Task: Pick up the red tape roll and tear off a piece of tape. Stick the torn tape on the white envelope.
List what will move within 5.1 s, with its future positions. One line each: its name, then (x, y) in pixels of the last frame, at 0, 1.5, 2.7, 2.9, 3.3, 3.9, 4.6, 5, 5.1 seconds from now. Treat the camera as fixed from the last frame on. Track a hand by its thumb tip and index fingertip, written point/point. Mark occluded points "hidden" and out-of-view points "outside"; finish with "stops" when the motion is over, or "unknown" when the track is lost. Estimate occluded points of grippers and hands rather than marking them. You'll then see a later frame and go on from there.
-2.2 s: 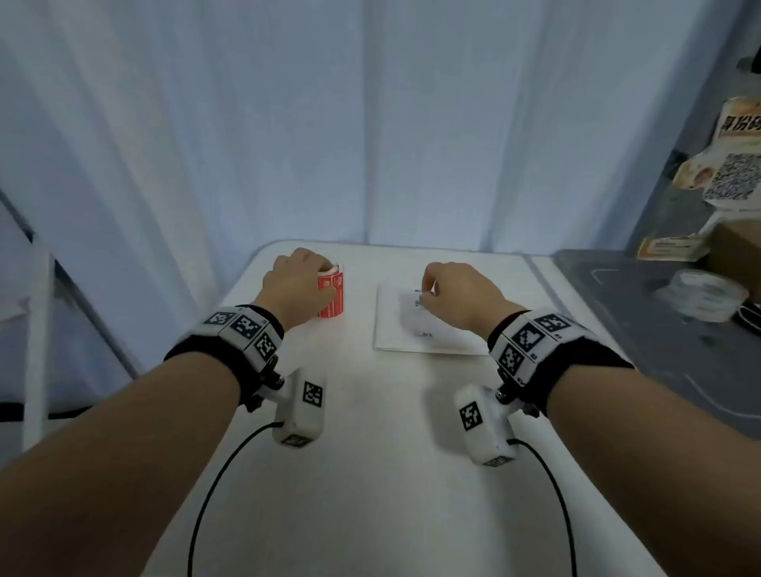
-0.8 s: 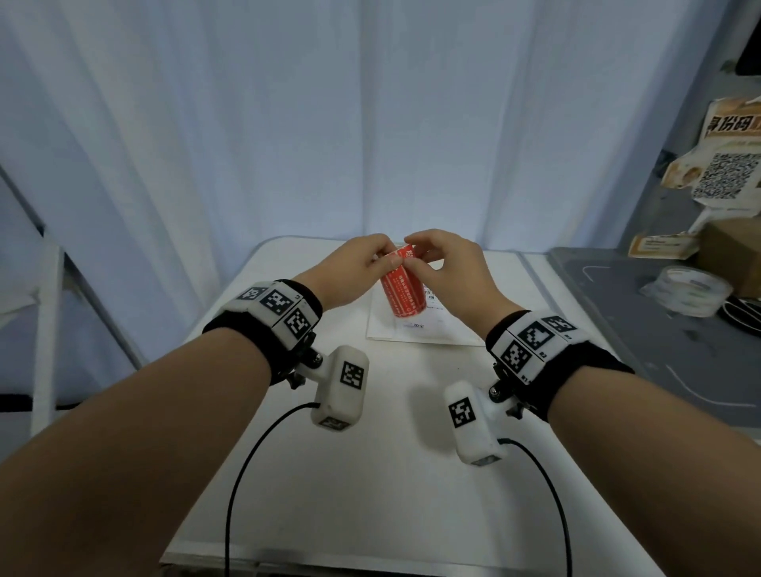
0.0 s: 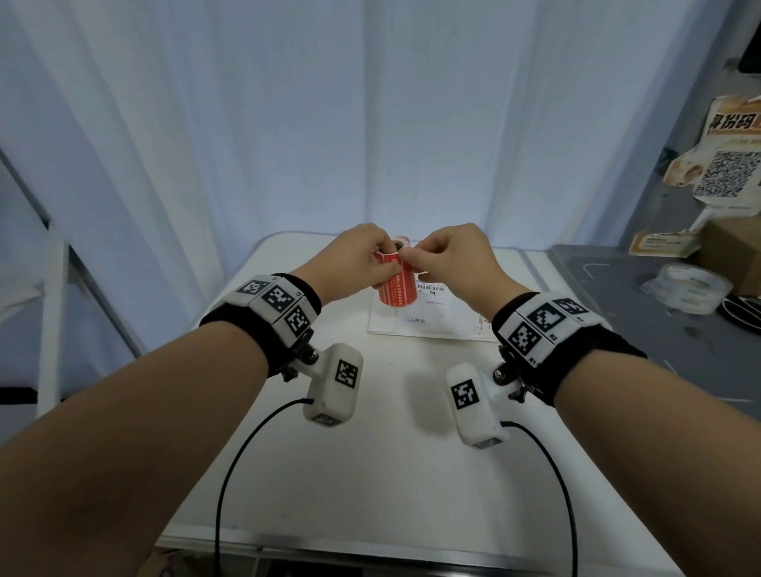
red tape roll: (396, 274) (371, 268) (325, 274) stops
strip of red tape: hidden (400, 250) (397, 260) (396, 250) (409, 245) (410, 270) (404, 302) stops
left hand: (400, 260)/(390, 254) (362, 240)/(360, 248) (337, 258)/(323, 239) (386, 252)/(372, 234) (405, 253)/(396, 252) (393, 270)/(386, 262) (400, 318)/(399, 299) stops
right hand: (403, 249)/(410, 259) (425, 243)/(426, 250) (406, 251)/(402, 242) (405, 245)/(402, 237) (426, 238)/(418, 232) (412, 266)/(412, 273) (410, 300)/(416, 296) stops

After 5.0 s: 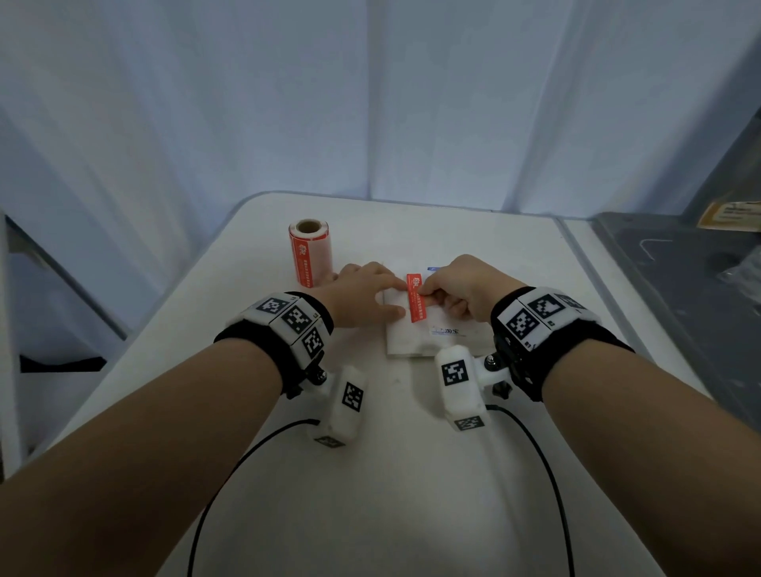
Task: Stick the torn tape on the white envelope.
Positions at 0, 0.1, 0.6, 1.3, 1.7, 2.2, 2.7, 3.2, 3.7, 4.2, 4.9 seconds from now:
left hand: (407, 310)/(409, 284) (405, 310)/(405, 283) (408, 310)/(407, 279) (405, 292)/(414, 286) (410, 293)/(413, 288) (422, 306)/(409, 292) (423, 330)/(399, 281) (418, 333)/(393, 278) (421, 321)/(410, 279) (413, 317)/(409, 281) (417, 304)/(421, 305)
right hand: (423, 296)/(433, 292) (423, 295)/(432, 293) (426, 298)/(432, 296) (419, 303)/(429, 303) (416, 301)/(430, 308) (424, 299)/(413, 296) (412, 306)/(402, 294) (413, 313)/(404, 293) (408, 321)/(419, 286) (427, 325)/(427, 293) (428, 333)/(427, 288)

